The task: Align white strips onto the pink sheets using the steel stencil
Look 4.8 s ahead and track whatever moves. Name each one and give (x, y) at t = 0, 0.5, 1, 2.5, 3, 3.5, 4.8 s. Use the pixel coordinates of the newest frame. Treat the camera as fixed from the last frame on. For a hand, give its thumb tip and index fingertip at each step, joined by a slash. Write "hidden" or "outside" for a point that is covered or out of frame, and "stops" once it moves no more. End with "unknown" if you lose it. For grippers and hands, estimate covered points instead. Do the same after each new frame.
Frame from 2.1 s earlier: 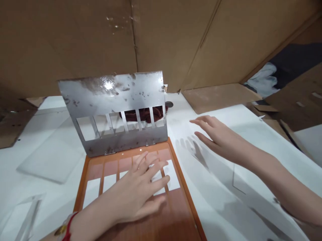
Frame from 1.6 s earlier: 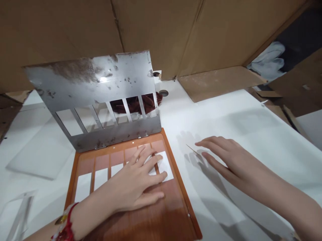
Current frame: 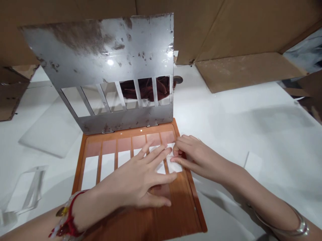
left hand: (172, 208)/(175, 175) (173, 203)/(176, 173) (173, 202)/(173, 173) (175, 195)/(173, 173) (177, 189)/(174, 173) (185, 191)/(177, 170) (185, 188)/(179, 169)
right hand: (170, 157)/(180, 160) (170, 156)/(179, 159) (170, 155)/(181, 159) (173, 149)/(179, 155) (176, 149)/(178, 155) (175, 149)/(179, 156) (184, 148)/(179, 150)

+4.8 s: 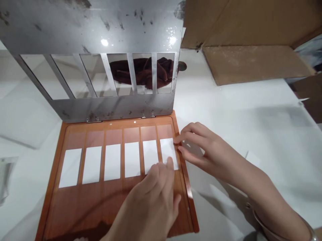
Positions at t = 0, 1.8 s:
left hand: (179, 190)/(173, 167) (169, 186)/(167, 162)
right hand: (182, 145)/(176, 147) (174, 158)/(180, 161)

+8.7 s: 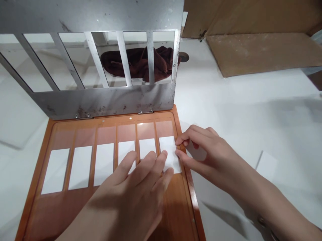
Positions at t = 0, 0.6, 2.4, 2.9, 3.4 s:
left hand: (165, 195)/(171, 166) (164, 196)/(169, 168) (162, 203)/(163, 166) unknown

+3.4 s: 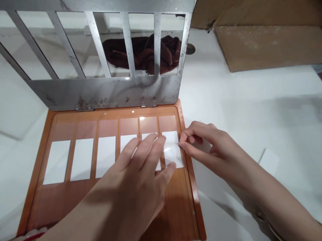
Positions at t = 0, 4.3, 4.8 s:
left hand: (163, 185)/(169, 158) (153, 182)/(164, 164) unknown
right hand: (181, 141)/(183, 150) (178, 141)/(179, 139) (182, 131)/(185, 127)

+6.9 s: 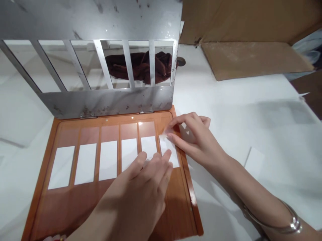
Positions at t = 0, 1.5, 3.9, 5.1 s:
left hand: (163, 193)/(166, 172) (170, 198)/(178, 174) unknown
right hand: (170, 133)/(169, 130) (174, 143)/(172, 151) (176, 163)/(173, 174) (177, 162)/(171, 170)

